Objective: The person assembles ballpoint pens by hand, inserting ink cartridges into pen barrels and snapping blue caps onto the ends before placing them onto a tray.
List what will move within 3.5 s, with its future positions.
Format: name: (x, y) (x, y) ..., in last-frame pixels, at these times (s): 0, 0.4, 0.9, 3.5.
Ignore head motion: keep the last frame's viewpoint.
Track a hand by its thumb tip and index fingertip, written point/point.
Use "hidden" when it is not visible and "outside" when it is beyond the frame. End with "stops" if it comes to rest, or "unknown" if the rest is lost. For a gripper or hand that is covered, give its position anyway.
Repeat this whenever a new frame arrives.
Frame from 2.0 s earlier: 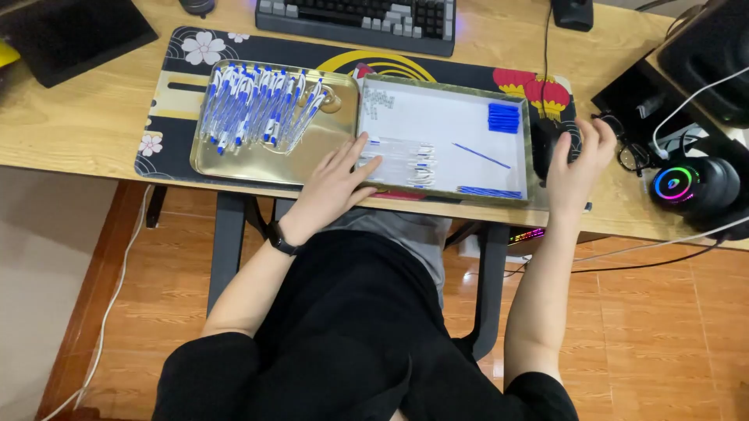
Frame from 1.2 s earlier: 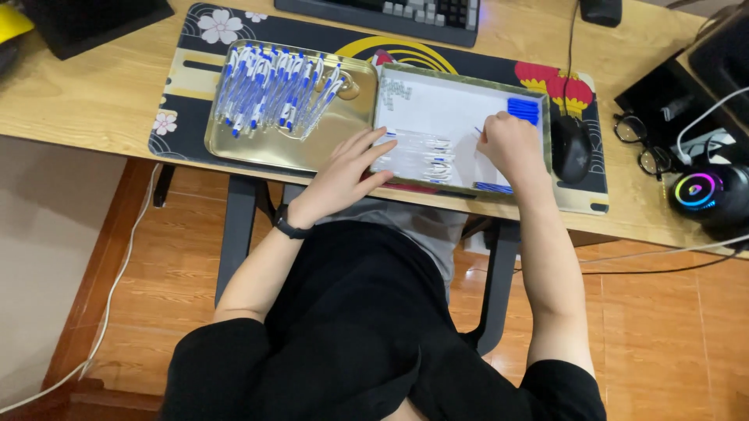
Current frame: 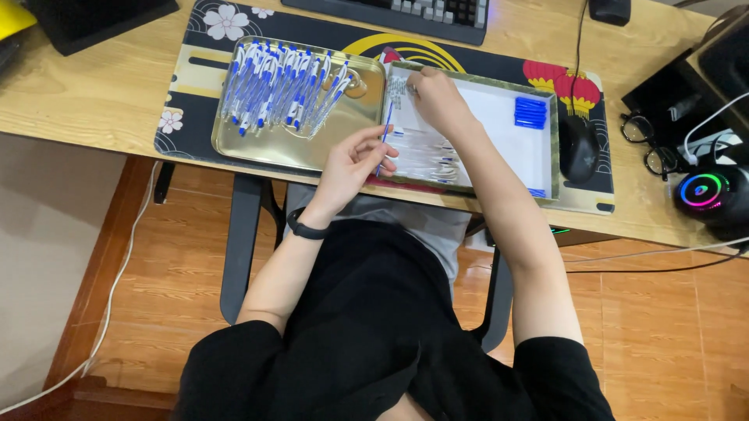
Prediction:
clear pen barrel with white clip: hidden hidden (416, 136) (394, 167)
left hand: (385, 149)/(392, 129) (389, 149)/(395, 130) (381, 145)/(384, 120) (397, 152)/(400, 156)
right hand: (424, 91)/(410, 86) (428, 88)/(416, 91) (423, 141)/(424, 135) (746, 176)/(732, 144)

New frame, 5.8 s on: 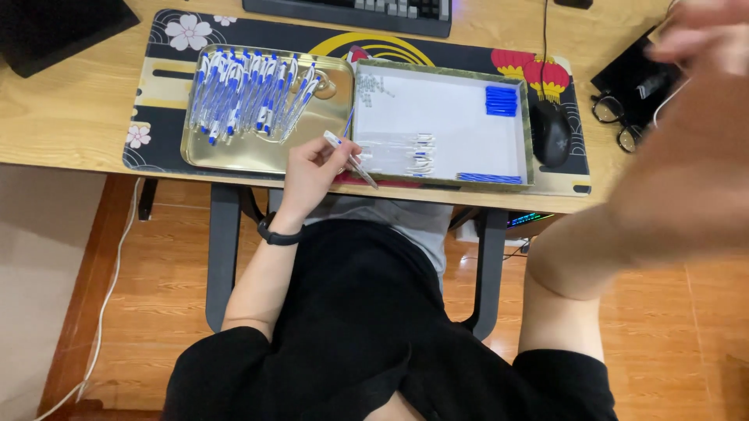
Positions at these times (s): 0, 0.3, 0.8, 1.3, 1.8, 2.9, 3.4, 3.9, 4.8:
blue ink cartridge: (348, 126) (357, 133) (372, 145) (379, 147) (388, 156) (391, 160) (400, 169) (404, 172) (405, 189)
clear pen barrel with white clip: (350, 158) (351, 166) (357, 181) (366, 173) (380, 180) (381, 183) (382, 193) (386, 200) (367, 190)
left hand: (351, 145)/(358, 152) (357, 150)/(365, 153) (375, 166)/(380, 162) (383, 174)/(389, 158) (391, 182)/(395, 170) (393, 185)/(395, 176) (401, 197)/(408, 186) (403, 204)/(408, 195) (385, 197)/(393, 188)

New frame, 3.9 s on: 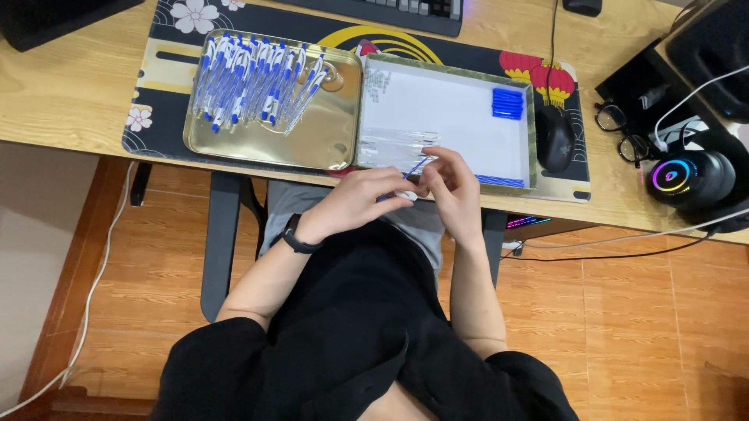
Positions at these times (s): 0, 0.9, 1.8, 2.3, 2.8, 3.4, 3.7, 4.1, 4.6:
blue ink cartridge: (414, 168) (414, 186) (449, 161) (455, 158) (388, 172) hidden hidden hidden hidden
clear pen barrel with white clip: (394, 195) (376, 185) (385, 169) (385, 172) (383, 173) (365, 156) (361, 154) (359, 152) (364, 160)
blue pen cap: hidden hidden hidden hidden hidden hidden hidden (508, 116) (493, 121)
left hand: (412, 200)/(417, 192) (394, 192)/(403, 183) (400, 172)/(409, 161) (397, 174)/(408, 165) (401, 173)/(409, 157) (383, 158)/(391, 140) (379, 152)/(388, 138) (377, 153)/(388, 143) (385, 159)/(394, 150)
right hand: (426, 167)/(426, 152) (418, 191)/(408, 180) (425, 166)/(429, 160) (427, 164)/(429, 159) (450, 167)/(457, 132) (545, 131)/(572, 113) (558, 124)/(586, 109) (506, 123)/(506, 115) (497, 127)/(491, 110)

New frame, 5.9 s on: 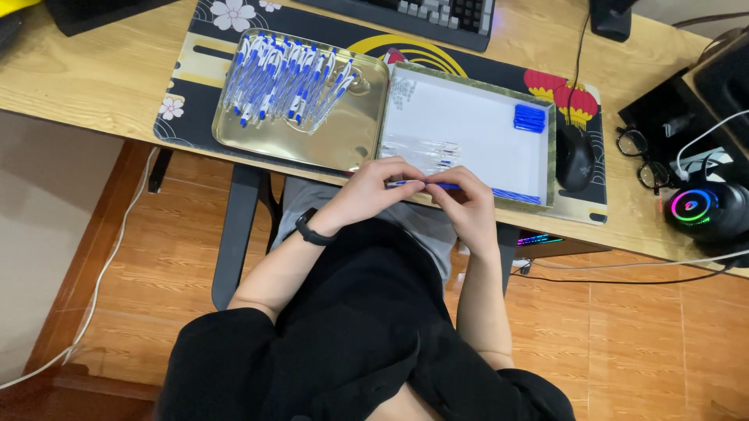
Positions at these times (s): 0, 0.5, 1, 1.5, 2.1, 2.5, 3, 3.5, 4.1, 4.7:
clear pen barrel with white clip: (400, 184) (403, 184) (402, 181) (404, 184) (388, 192) (384, 193) (400, 175) (396, 164) stops
blue pen cap: (442, 186) (443, 179) (437, 178) (430, 182) (414, 163) (403, 151) (389, 136) (376, 123) (383, 120) (381, 118)
left hand: (421, 185)/(428, 181) (423, 187)/(428, 179) (422, 183)/(426, 174) (426, 186)/(430, 176) (404, 157)/(418, 154) (401, 151)/(412, 150) (400, 150)/(400, 127) (388, 136)/(394, 129) (387, 134)/(387, 110) (386, 131)/(382, 107)
right hand: (427, 185)/(429, 176) (443, 176)/(436, 173) (441, 177)/(446, 169) (432, 184)/(432, 176) (599, 144)/(604, 141) (565, 157)/(591, 131) (569, 163)/(599, 134) (568, 166)/(600, 137) (567, 168)/(591, 142) (569, 168)/(599, 140)

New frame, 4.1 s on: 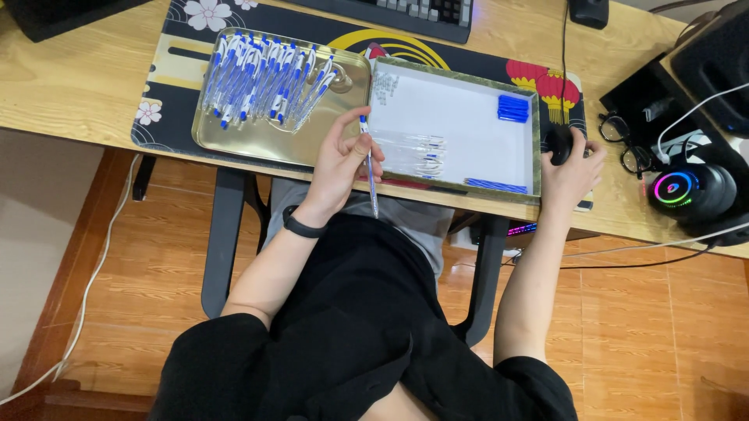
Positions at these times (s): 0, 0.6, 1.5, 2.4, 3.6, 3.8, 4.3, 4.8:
clear pen barrel with white clip: (370, 167) (375, 166) (262, 52) hidden hidden hidden hidden hidden
blue pen cap: (363, 119) (361, 118) (272, 25) hidden hidden hidden hidden hidden
left hand: (368, 133)/(367, 109) (367, 131)/(362, 106) (275, 39)/(271, 24) (260, 42)/(249, 29) (290, 53)/(285, 41) (308, 56)/(302, 46) (325, 67)/(321, 60) (330, 95)/(319, 103)
right hand: (550, 158)/(572, 133) (551, 159)/(579, 130) (550, 155)/(578, 133) (551, 152)/(576, 134) (555, 146)/(578, 135) stops

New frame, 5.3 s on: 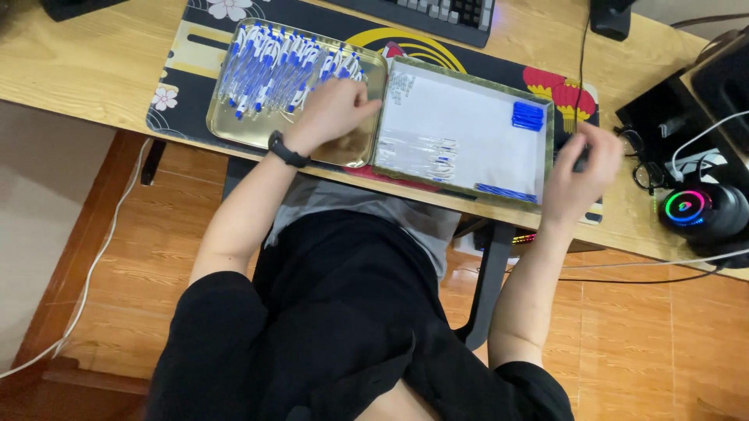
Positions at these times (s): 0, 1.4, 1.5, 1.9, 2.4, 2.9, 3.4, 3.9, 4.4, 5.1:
clear pen barrel with white clip: hidden (407, 132) (405, 129) (399, 129) (368, 93) (386, 103) (379, 113) (389, 118) (389, 130) (386, 133)
small metal spring: hidden hidden hidden hidden hidden hidden hidden (446, 98) (441, 114) (426, 126)
left hand: (376, 99)/(356, 117) (404, 140)/(403, 124) (401, 137)/(401, 120) (396, 129)/(392, 125) (359, 112)/(361, 100) (374, 124)/(376, 114) (376, 123)/(377, 112) (381, 131)/(390, 116) (388, 136)/(391, 130) (392, 136)/(395, 128)
right hand: (579, 136)/(576, 125) (418, 138)/(410, 127) (417, 136)/(409, 125) (418, 121)/(409, 123) (418, 89)/(415, 94) (426, 84)/(430, 94) (441, 89)/(437, 98) (454, 109)/(444, 97) (447, 120)/(440, 108) (433, 131)/(429, 121)

